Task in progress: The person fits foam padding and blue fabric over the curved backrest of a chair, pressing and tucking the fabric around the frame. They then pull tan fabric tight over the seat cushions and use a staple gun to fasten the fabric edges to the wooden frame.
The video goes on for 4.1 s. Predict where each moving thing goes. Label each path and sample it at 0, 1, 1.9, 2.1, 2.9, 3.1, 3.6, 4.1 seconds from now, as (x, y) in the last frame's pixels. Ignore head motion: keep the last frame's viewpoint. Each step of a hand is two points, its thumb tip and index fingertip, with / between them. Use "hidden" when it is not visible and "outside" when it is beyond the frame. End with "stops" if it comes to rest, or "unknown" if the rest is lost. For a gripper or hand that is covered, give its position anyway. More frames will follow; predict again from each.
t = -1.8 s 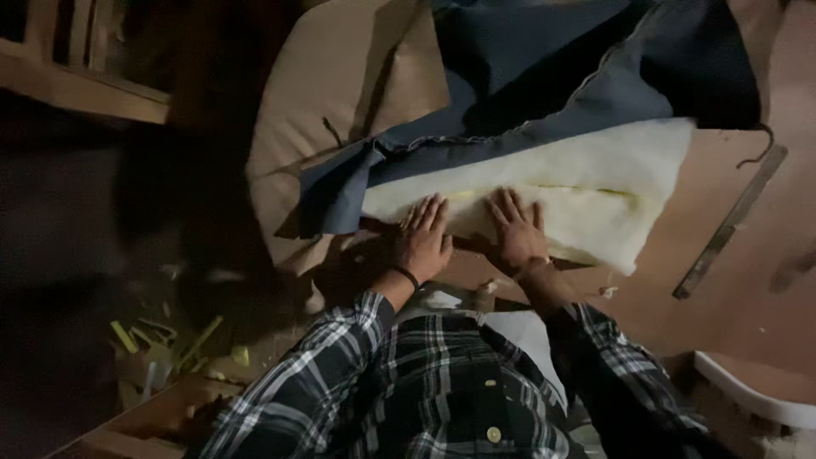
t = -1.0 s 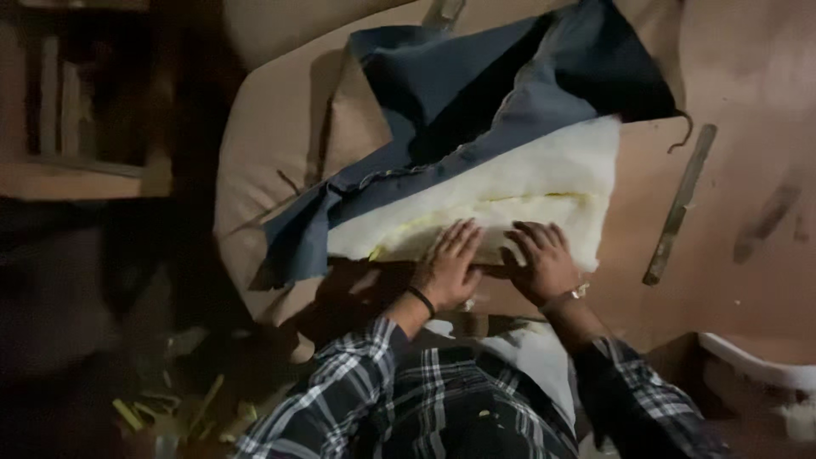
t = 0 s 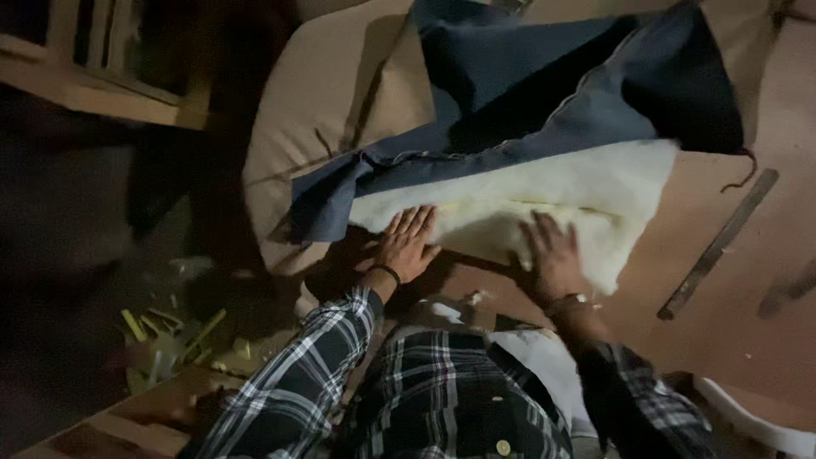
left hand: (437, 246)/(432, 208) (428, 222)/(425, 219) (418, 257)/(427, 234) (448, 253)/(458, 213) (482, 220)/(488, 190) (516, 205)/(514, 172) (484, 137)/(483, 122) (427, 197)/(433, 185)
right hand: (513, 254)/(525, 220) (452, 267)/(446, 248) (451, 264)/(444, 242) (455, 253)/(462, 219) (497, 255)/(497, 242) (557, 236)/(566, 222) (572, 212)/(597, 169) (516, 184)/(506, 159)

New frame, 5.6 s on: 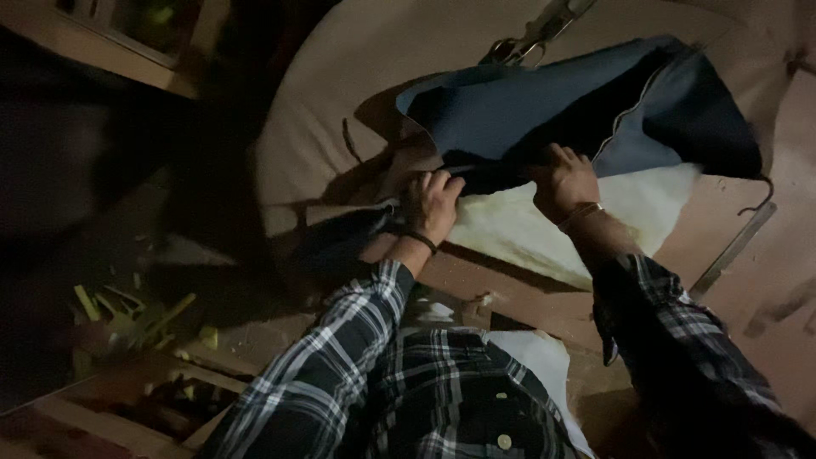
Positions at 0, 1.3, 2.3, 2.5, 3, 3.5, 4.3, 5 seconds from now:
tan upholstery fabric with blue backing: (542, 134) (551, 154) (542, 144) (534, 146) (536, 143) (542, 149) (538, 145) (549, 145)
left hand: (452, 188)/(462, 177) (444, 177)/(472, 141) (433, 206)/(432, 161) (412, 205)/(419, 190) (412, 229)/(408, 220) (401, 204)/(401, 196) (404, 192)/(409, 173) (409, 179)/(412, 170)
right hand: (544, 181)/(525, 174) (510, 195)/(508, 148) (491, 200)/(491, 148) (451, 194)/(445, 150) (450, 186)/(435, 151) (452, 190)/(442, 157) (460, 186)/(449, 155) (465, 183)/(452, 151)

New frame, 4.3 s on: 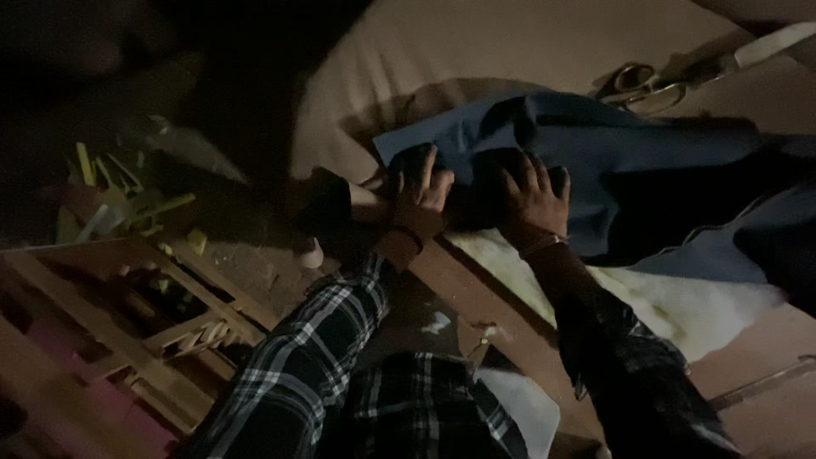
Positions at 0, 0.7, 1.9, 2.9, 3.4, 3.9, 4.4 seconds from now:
tan upholstery fabric with blue backing: (599, 189) (609, 192) (558, 144) (552, 175) (544, 172) (546, 170) (558, 165)
left hand: (442, 189)/(455, 171) (452, 177)/(458, 168) (445, 161)/(448, 157) (461, 207)/(468, 202) (450, 215)/(464, 219) (443, 219)/(450, 215) (435, 220)/(436, 223)
right hand: (502, 205)/(504, 167) (508, 204)/(509, 165) (496, 246)/(499, 222) (471, 242)/(482, 221) (468, 248)/(472, 227) (486, 243)/(487, 226) (487, 245)/(489, 225)

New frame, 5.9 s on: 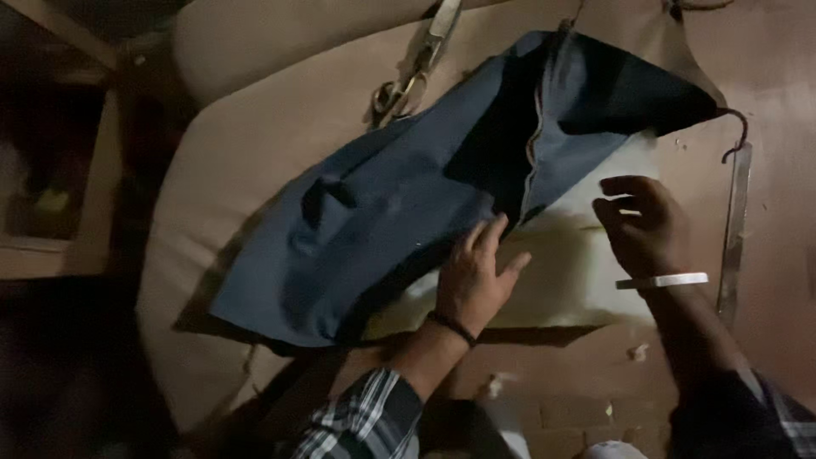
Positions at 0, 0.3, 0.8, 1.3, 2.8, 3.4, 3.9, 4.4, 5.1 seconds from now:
tan upholstery fabric with blue backing: (453, 185) (447, 188) (459, 194) (431, 202) (417, 219) (436, 206) (471, 200) (497, 270) (497, 294)
left hand: (523, 258)/(500, 218) (514, 234)/(510, 216) (502, 253)/(508, 244) (497, 253)/(468, 241) (537, 253)/(519, 225) (479, 258)/(487, 224) (464, 244)/(447, 234) (405, 286)/(381, 224) (458, 310)/(461, 285)
right hand: (598, 207)/(608, 188) (583, 194)/(588, 175) (579, 204)/(585, 193) (556, 240)/(566, 222) (575, 258)/(575, 243) (576, 260)/(587, 253) (515, 267)/(514, 233) (636, 333)/(634, 305) (494, 296)/(478, 259)

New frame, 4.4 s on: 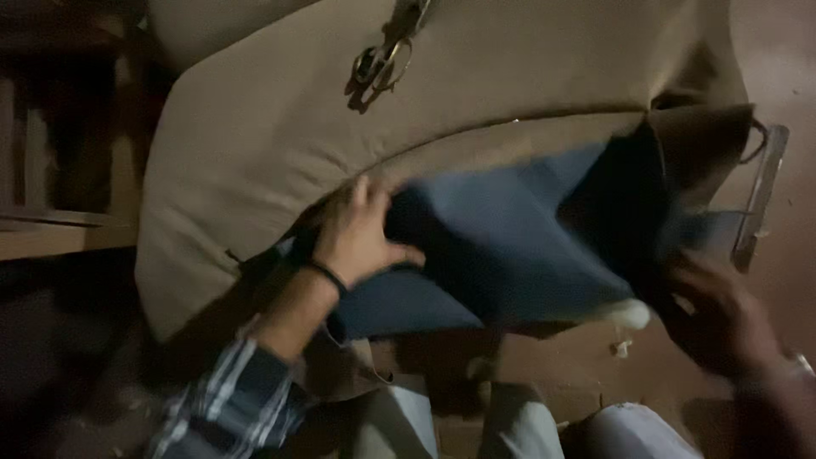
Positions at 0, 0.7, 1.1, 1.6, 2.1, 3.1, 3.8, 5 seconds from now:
tan upholstery fabric with blue backing: (510, 236) (508, 264) (513, 269) (506, 267) (498, 265) (485, 258) (477, 255) (486, 269)
left hand: (413, 255)/(387, 192) (466, 281)/(470, 255) (477, 265)/(468, 228) (466, 267)/(461, 238) (503, 267)/(512, 228) (433, 235)/(435, 220) (393, 292)/(396, 283) (372, 346)/(384, 354)
right hand: (658, 298)/(659, 269) (505, 265)/(488, 227) (500, 264)/(494, 224) (493, 267)/(492, 248) (587, 244)/(584, 222) (449, 256)/(442, 237) (411, 265)/(414, 256) (411, 264)/(408, 252)

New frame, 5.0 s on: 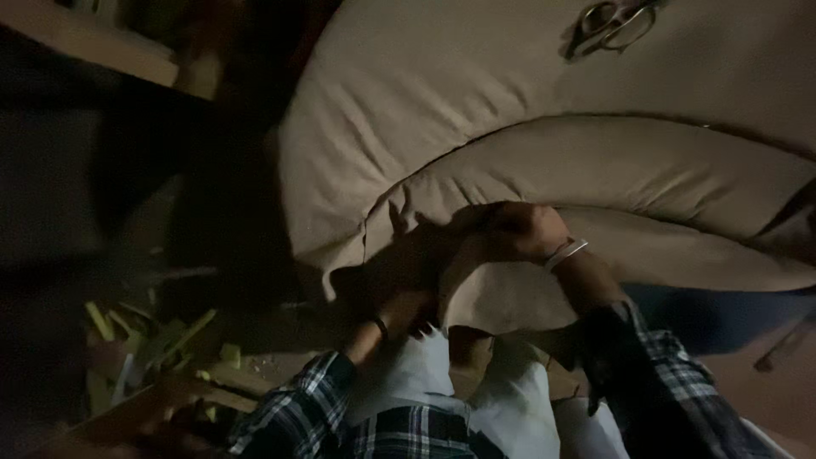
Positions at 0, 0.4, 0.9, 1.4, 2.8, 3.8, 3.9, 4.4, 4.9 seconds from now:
tan upholstery fabric with blue backing: (561, 255) (555, 243) (542, 226) (555, 229) (562, 239) (580, 249) (574, 241) (586, 255) (587, 250)
left hand: (421, 286)/(427, 296) (431, 256)/(459, 247) (453, 234)/(450, 233) (476, 225)/(470, 237) (458, 296)/(446, 299) (528, 236)/(535, 195) (537, 248)/(555, 205) (578, 263)/(596, 216) (575, 263)/(596, 221)
right hand: (499, 228)/(497, 216) (503, 219)/(498, 203) (495, 211)/(485, 197) (500, 230)/(491, 208) (585, 241)/(587, 208) (539, 247)/(560, 212) (582, 253)/(604, 221) (594, 252)/(616, 220) (668, 267)/(685, 245)

